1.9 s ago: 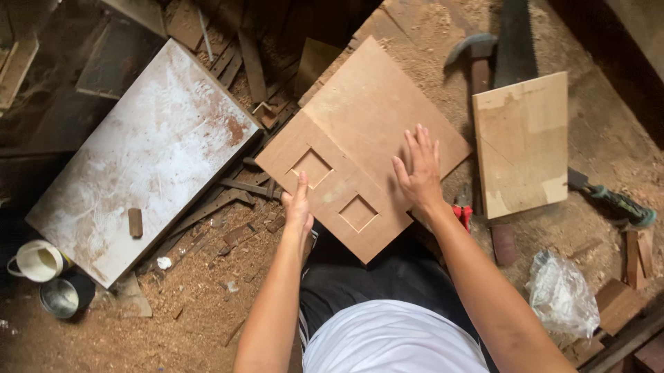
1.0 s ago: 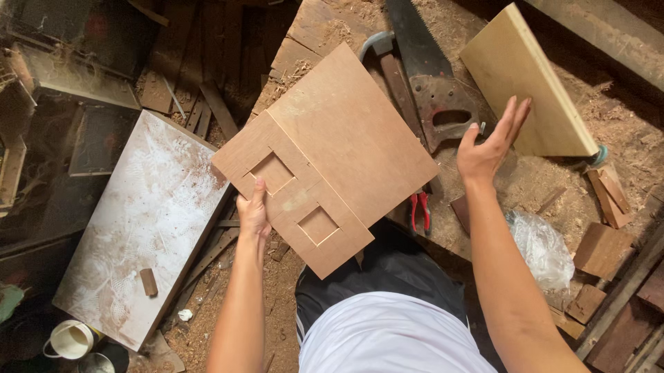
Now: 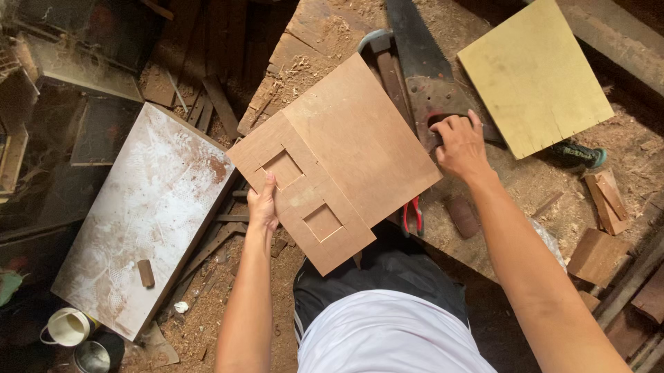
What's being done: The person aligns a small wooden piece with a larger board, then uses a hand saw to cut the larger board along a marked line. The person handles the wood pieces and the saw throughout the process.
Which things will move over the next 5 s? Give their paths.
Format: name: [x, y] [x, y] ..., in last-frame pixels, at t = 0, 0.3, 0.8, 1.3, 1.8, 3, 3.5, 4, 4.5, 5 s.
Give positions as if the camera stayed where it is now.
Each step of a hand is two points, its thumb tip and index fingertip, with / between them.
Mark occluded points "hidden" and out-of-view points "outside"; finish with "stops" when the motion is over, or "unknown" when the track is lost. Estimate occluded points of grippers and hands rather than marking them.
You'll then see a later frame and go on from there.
small plywood piece with two square cutouts: [301, 193] [287, 203] [278, 206] [283, 201] [281, 200] [272, 204] [274, 204] [272, 204] [274, 208] [268, 205]
large plain plywood board: [353, 145] [334, 144] [314, 148] [315, 145] [311, 146] [300, 152] [301, 154] [298, 156] stops
hand saw with wooden handle: [430, 75] [421, 75] [323, 113] [286, 127] [304, 115] [293, 116] stops
left hand: [271, 173]/[267, 171] [253, 187]/[256, 183] [245, 197]/[251, 204] [249, 194]/[245, 208] [251, 192]/[230, 201] [256, 204]/[235, 204] [273, 216]/[249, 214] stops
right hand: [439, 149]/[434, 128] [433, 138]/[431, 125] [342, 169]/[346, 169] [320, 176]/[309, 166] [346, 175]/[324, 147] [230, 147]/[224, 140] [231, 149]/[225, 143] [232, 149]/[224, 143] [233, 156]/[226, 145] [230, 153]/[222, 141]

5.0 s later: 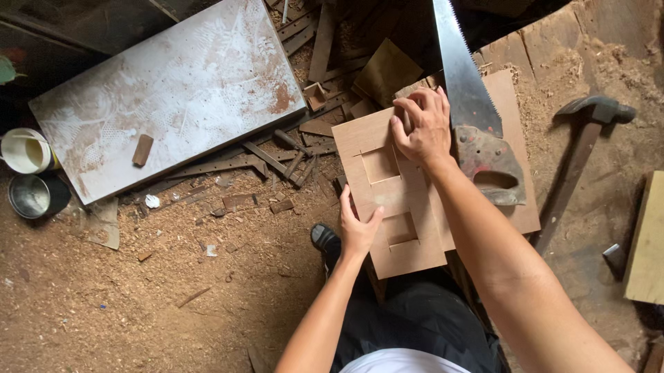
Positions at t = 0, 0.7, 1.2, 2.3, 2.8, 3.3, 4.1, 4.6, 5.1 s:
left hand: [383, 208]/[346, 184] [384, 218]/[349, 193] [382, 216]/[351, 191] [385, 219]/[351, 195] [384, 218]/[349, 195] [387, 221]/[350, 195] [360, 176]/[342, 187] [377, 182]/[346, 193] [376, 182]/[342, 192]

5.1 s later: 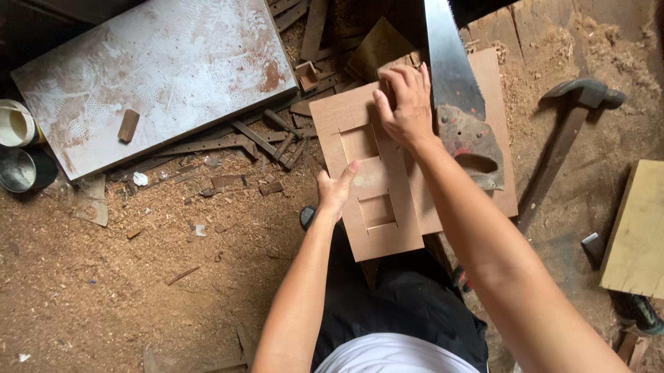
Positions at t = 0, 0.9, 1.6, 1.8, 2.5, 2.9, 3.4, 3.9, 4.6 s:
small plywood piece with two square cutouts: [367, 172] [362, 189] [363, 189] [359, 192] [359, 187] [357, 189] [363, 190] stops
large plain plywood board: [435, 147] [429, 160] [427, 155] [423, 158] [427, 155] [426, 159] [432, 160] stops
hand saw with wooden handle: [459, 105] [459, 105] [459, 105] [459, 105] [459, 105] [443, 127] [449, 101] [408, 146] [393, 147]
left hand: [355, 164]/[324, 174] [350, 180]/[320, 189] [352, 180]/[326, 192] [350, 181]/[331, 192] [348, 181]/[321, 190] [346, 183]/[323, 188] [351, 182]/[317, 191] [353, 180]/[329, 189] [354, 181]/[323, 189]
right hand: [378, 92]/[385, 72] [380, 148]/[381, 118] [359, 111]/[366, 99] [357, 112]/[364, 101] [417, 180]/[430, 151] [423, 209]/[452, 180] [457, 176]/[461, 176] [437, 220]/[435, 220] [417, 218]/[419, 218]

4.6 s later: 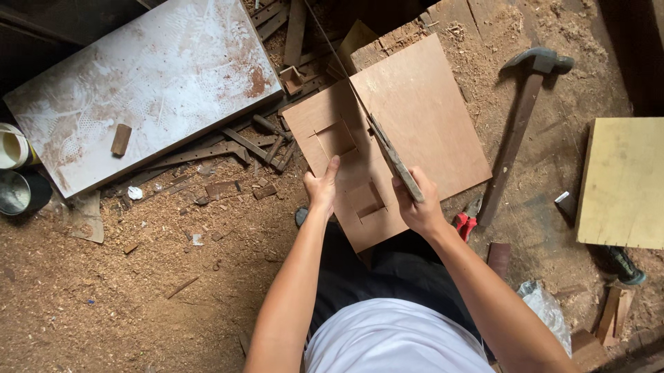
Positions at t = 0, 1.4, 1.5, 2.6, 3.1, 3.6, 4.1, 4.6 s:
small plywood piece with two square cutouts: [348, 167] [360, 174] [361, 176] [347, 166] [347, 166] [345, 164] [342, 162] [339, 158]
large plain plywood board: [411, 131] [422, 145] [421, 146] [409, 130] [410, 129] stops
hand saw with wooden handle: [367, 114] [378, 116] [360, 88] [385, 136] [361, 109] [359, 99] [393, 178] [364, 118]
left hand: [338, 158]/[311, 172] [348, 164]/[316, 177] [347, 166]/[322, 180] [335, 157]/[305, 173] [334, 154]/[304, 171] [331, 153]/[310, 169] [331, 151]/[299, 167] [328, 149]/[298, 163]
right hand: [395, 178]/[398, 178] [402, 181]/[403, 181] [384, 155]/[386, 152] [411, 199]/[413, 200] [390, 175]/[390, 176] [392, 168]/[391, 167] [415, 243]/[416, 246] [386, 188]/[386, 184]

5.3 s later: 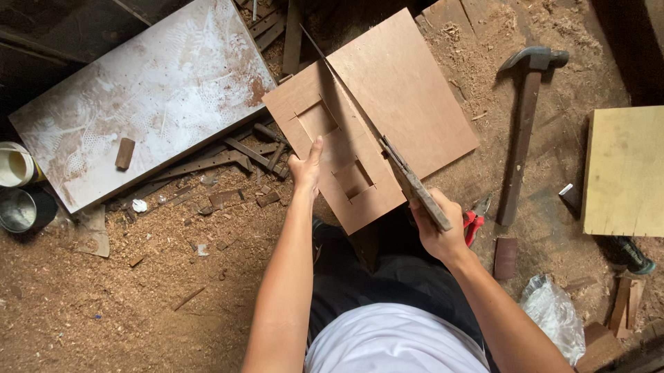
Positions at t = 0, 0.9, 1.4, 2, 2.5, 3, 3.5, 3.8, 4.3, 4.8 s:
small plywood piece with two square cutouts: [334, 148] [341, 164] [344, 165] [329, 174] [345, 161] [437, 144] [448, 172] [456, 190] [475, 223] [475, 227]
large plain plywood board: [394, 107] [404, 130] [406, 134] [393, 145] [436, 186] [492, 225] [447, 271] [446, 284] [445, 309] [416, 299]
hand saw with wooden handle: [380, 137] [377, 142] [346, 83] [458, 108] [567, 156] [649, 261] [553, 359] outside outside outside
left hand: [319, 136]/[295, 157] [331, 152]/[302, 168] [329, 156]/[317, 166] [315, 166]/[304, 170] [338, 145]/[335, 140] [452, 118]/[443, 119] [475, 154]/[471, 146] [479, 176]/[476, 168] [504, 214]/[504, 208] [498, 221]/[499, 216]
right hand: [412, 201]/[414, 203] [400, 208]/[403, 209] [366, 139]/[365, 135] [459, 184]/[461, 193] [508, 207]/[515, 205] [551, 263]/[555, 282] [486, 346]/[480, 358] [463, 369]/outside outside [374, 372]/outside

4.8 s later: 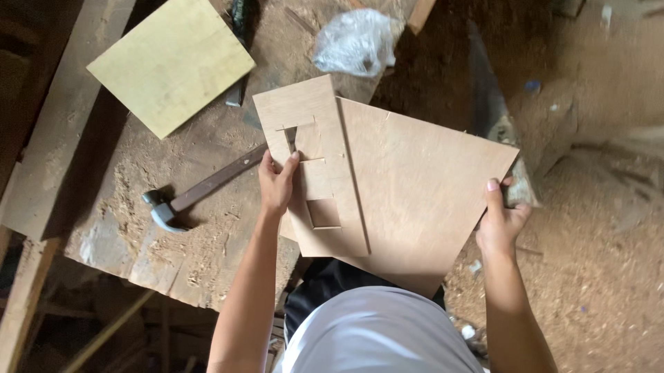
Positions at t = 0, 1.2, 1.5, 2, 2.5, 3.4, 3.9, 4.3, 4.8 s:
small plywood piece with two square cutouts: [313, 172] [259, 188] [255, 183] [234, 180] [216, 179] stops
large plain plywood board: [405, 189] [416, 203] [420, 200] [437, 198] [450, 186] [394, 171] [386, 165] [391, 159] [386, 174]
hand saw with wooden handle: [495, 119] [481, 139] [483, 139] [501, 145] [511, 138] [469, 126] [467, 147] [462, 125] [453, 133]
red-handled pliers: [320, 157] [320, 157] [320, 157] [314, 143] [272, 123] stops
claw hammer with wooden handle: [211, 184] [211, 184] [211, 184] [199, 191] [185, 187] stops
left hand: [295, 157]/[290, 151] [263, 169]/[249, 161] [295, 155]/[279, 128] [317, 152]/[311, 123] [371, 152]/[364, 134] [344, 140]/[336, 113] [345, 135]/[348, 109] [348, 131]/[348, 104] [343, 156]/[336, 126]
right hand: [492, 188]/[503, 188] [504, 176]/[503, 173] [509, 178]/[509, 175] [512, 181]/[512, 180] [526, 182]/[526, 177] [472, 156]/[467, 163] [461, 153]/[458, 155] [461, 148]/[461, 150] [459, 158]/[462, 163]

